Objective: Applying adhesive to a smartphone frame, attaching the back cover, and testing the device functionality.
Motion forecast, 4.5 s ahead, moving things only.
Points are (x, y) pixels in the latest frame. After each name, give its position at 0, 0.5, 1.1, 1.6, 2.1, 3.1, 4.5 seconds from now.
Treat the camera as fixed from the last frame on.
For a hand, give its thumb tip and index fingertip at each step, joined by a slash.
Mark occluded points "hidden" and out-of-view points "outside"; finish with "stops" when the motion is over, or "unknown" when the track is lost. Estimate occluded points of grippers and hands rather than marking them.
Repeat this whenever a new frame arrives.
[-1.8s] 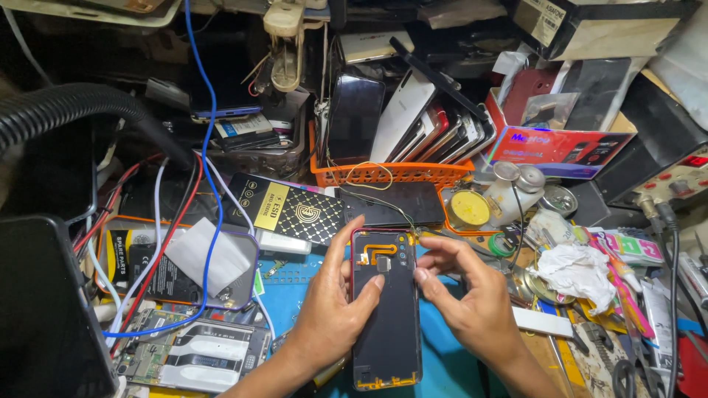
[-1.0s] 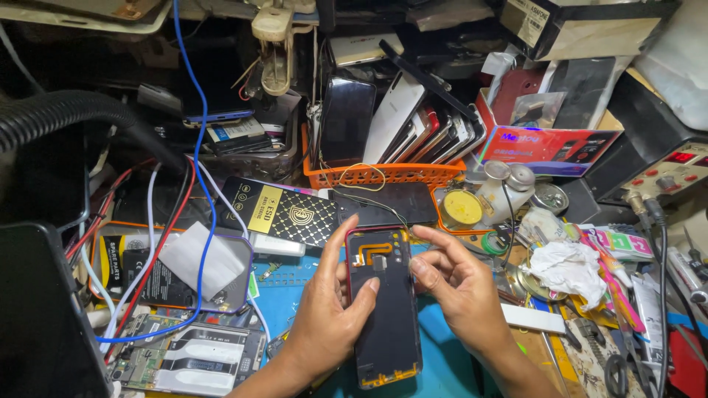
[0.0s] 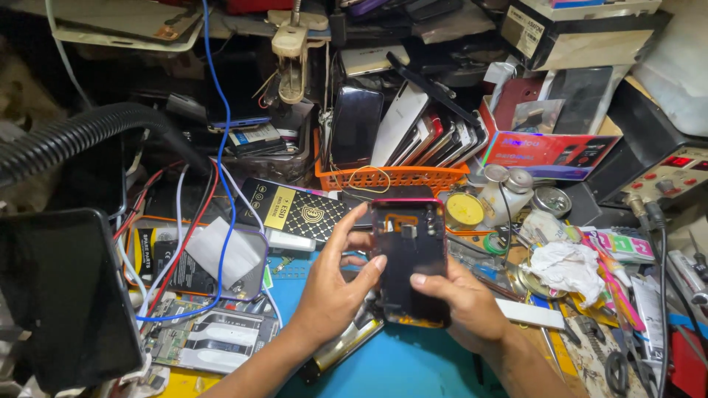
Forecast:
red phone back cover: (410, 263) (400, 250) (397, 254) (372, 296) (381, 303) (364, 308) (461, 312)
smartphone body with exposed battery: (345, 343) (345, 343) (345, 343) (345, 343) (345, 343) hidden (363, 323)
left hand: (380, 258)/(364, 206) (396, 278)/(372, 225) (369, 260)/(354, 226) (378, 278)/(385, 245) (397, 318)/(388, 260) (401, 307)/(341, 234) (378, 310)/(361, 286)
right hand: (414, 283)/(401, 253) (388, 306)/(408, 223) (420, 268)/(430, 218) (408, 283)/(403, 261) (409, 283)/(406, 273) (390, 363)/(426, 292) (480, 355)/(464, 302)

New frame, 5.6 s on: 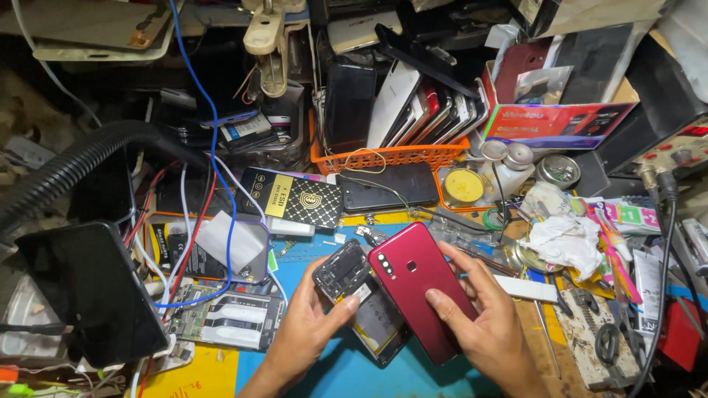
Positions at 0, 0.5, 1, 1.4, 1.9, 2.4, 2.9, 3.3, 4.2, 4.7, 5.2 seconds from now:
red phone back cover: (426, 292) (418, 293) (418, 296) (389, 304) (377, 323) (378, 321) (421, 288) (384, 291) (373, 299) stops
smartphone body with exposed battery: (363, 303) (360, 304) (364, 305) (358, 305) (372, 288) (372, 287) (365, 303) (355, 307) (358, 312) stops
left hand: (355, 298)/(346, 258) (350, 305)/(343, 269) (338, 285)/(349, 271) (347, 307)/(344, 250) (360, 337)/(361, 266) (362, 334)/(361, 264) (348, 277)/(350, 240) (351, 282)/(344, 299) (353, 291)/(351, 291) (361, 288)/(347, 292) (362, 288)/(346, 292)
right hand: (431, 293)/(438, 244) (436, 300)/(439, 260) (431, 311)/(433, 293) (395, 324)/(396, 318) (379, 335)/(380, 320) (367, 354)/(372, 326) (408, 316)/(413, 309) (366, 325)/(370, 313) (377, 290)/(375, 272) (366, 303)/(369, 290) (367, 302)/(369, 299)

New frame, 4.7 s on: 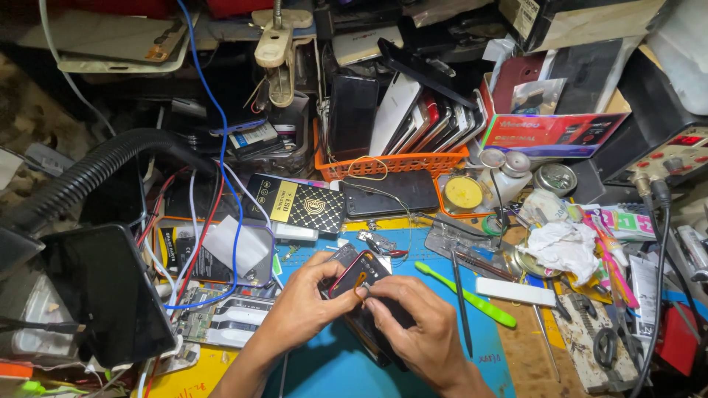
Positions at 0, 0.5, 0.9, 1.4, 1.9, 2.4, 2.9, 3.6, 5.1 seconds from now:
red phone back cover: (378, 301) (375, 304) (376, 311) (364, 354) (363, 333) (370, 336) (370, 327) (379, 335) (373, 344)
smartphone body with exposed battery: (360, 317) (359, 318) (356, 313) (369, 295) (375, 286) (362, 286) (368, 284) (375, 292) (358, 299)
left hand: (363, 290)/(349, 294) (363, 290)/(348, 294) (359, 286)/(354, 274) (337, 271)/(346, 260) (341, 274)/(345, 258) (350, 293)/(347, 287) (355, 294)/(346, 298) (356, 294)/(349, 300) (343, 297)/(335, 304)
right hand: (368, 304)/(371, 291) (368, 302)/(371, 299) (384, 295)/(382, 292) (360, 333)/(362, 329) (357, 318)/(359, 310) (355, 296)/(360, 293) (358, 359)/(374, 327) (384, 359)/(376, 351) (350, 293)/(353, 291)

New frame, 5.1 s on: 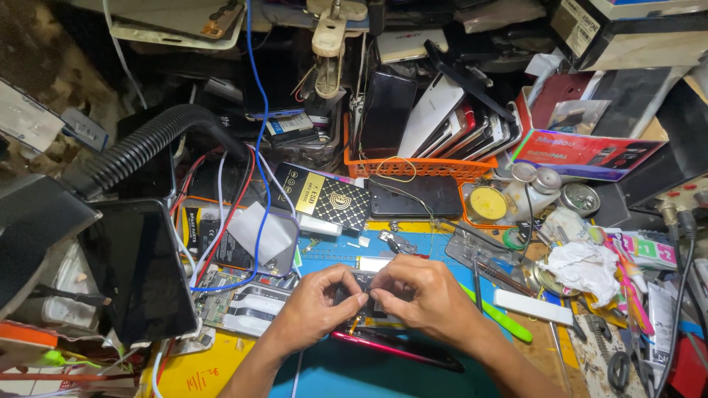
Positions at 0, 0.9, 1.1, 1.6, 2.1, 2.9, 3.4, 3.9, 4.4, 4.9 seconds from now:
red phone back cover: (395, 347) (396, 343) (396, 340) (396, 340) (394, 338) (393, 339) (395, 344) (395, 344) (393, 345) (391, 322)
smartphone body with exposed battery: (382, 301) (384, 302) (384, 302) (384, 304) (384, 305) (383, 304) (384, 305) (384, 305) (383, 303) (394, 293)
left hand: (366, 297)/(357, 303) (361, 291)/(370, 271) (360, 290)/(367, 277) (358, 291)/(366, 279) (357, 293)/(363, 280) (358, 293)/(364, 283) (360, 293)/(366, 282) (362, 295)/(368, 284) (363, 289)/(368, 279) (361, 271)/(371, 277)
right hand: (375, 294)/(378, 292) (390, 278)/(392, 275) (391, 279)/(389, 278) (373, 287)/(378, 279) (371, 288)/(377, 280) (371, 289)/(377, 281) (378, 288)/(378, 281) (380, 292)/(380, 283) (378, 288)/(379, 281) (410, 320)/(402, 305)

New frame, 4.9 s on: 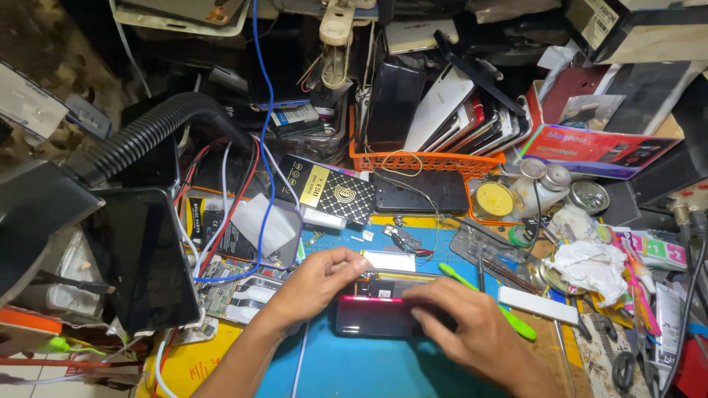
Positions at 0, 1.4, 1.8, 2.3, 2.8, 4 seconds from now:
red phone back cover: (393, 316) (407, 293) (437, 285) (452, 277) (437, 275) (433, 274)
smartphone body with exposed battery: (396, 287) (398, 292) (425, 295) (443, 301) (434, 290) (436, 289)
left hand: (363, 264)/(373, 270) (413, 333)/(409, 253) (437, 327)/(417, 242) (434, 290)/(444, 247) (428, 268)/(423, 249) (433, 282)/(436, 241)
right hand: (412, 314)/(404, 300) (411, 351)/(407, 276) (432, 320)/(452, 268) (473, 298)/(473, 264) (424, 310)/(477, 249) (419, 322)/(463, 260)

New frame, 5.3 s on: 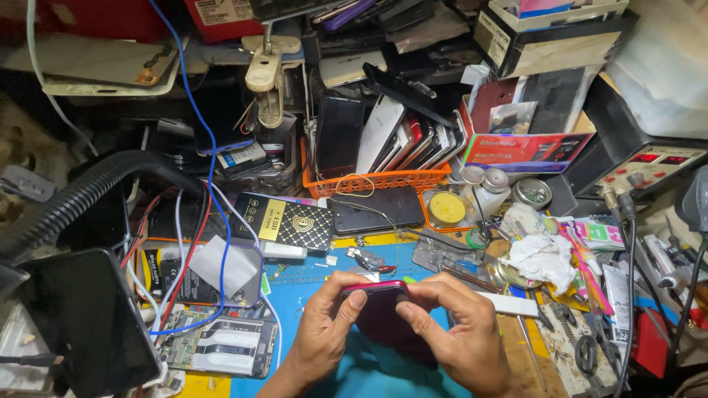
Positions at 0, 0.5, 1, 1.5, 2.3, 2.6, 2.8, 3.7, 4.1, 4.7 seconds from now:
red phone back cover: (387, 301) (376, 303) (375, 305) (363, 318) (374, 302) (383, 296) (386, 293) (385, 285) stops
smartphone body with exposed battery: (389, 318) (374, 317) (370, 317) (360, 329) (366, 309) (373, 303) (376, 301) (374, 292) stops
left hand: (360, 293)/(370, 288) (362, 301)/(368, 285) (342, 299)/(346, 288) (350, 316)/(353, 310) (367, 285)/(343, 247) (382, 286)/(362, 247) (393, 288)/(371, 246) (396, 312)/(353, 235) (396, 312)/(356, 242) (384, 304)/(357, 245)
right hand: (401, 308)/(400, 294) (375, 314)/(377, 293) (384, 326)/(385, 299) (370, 331)/(371, 315) (387, 322)/(385, 305) (409, 320)/(392, 299) (413, 322)/(397, 304) (412, 311)/(398, 295) (408, 315)/(397, 299) (404, 313)/(390, 297)

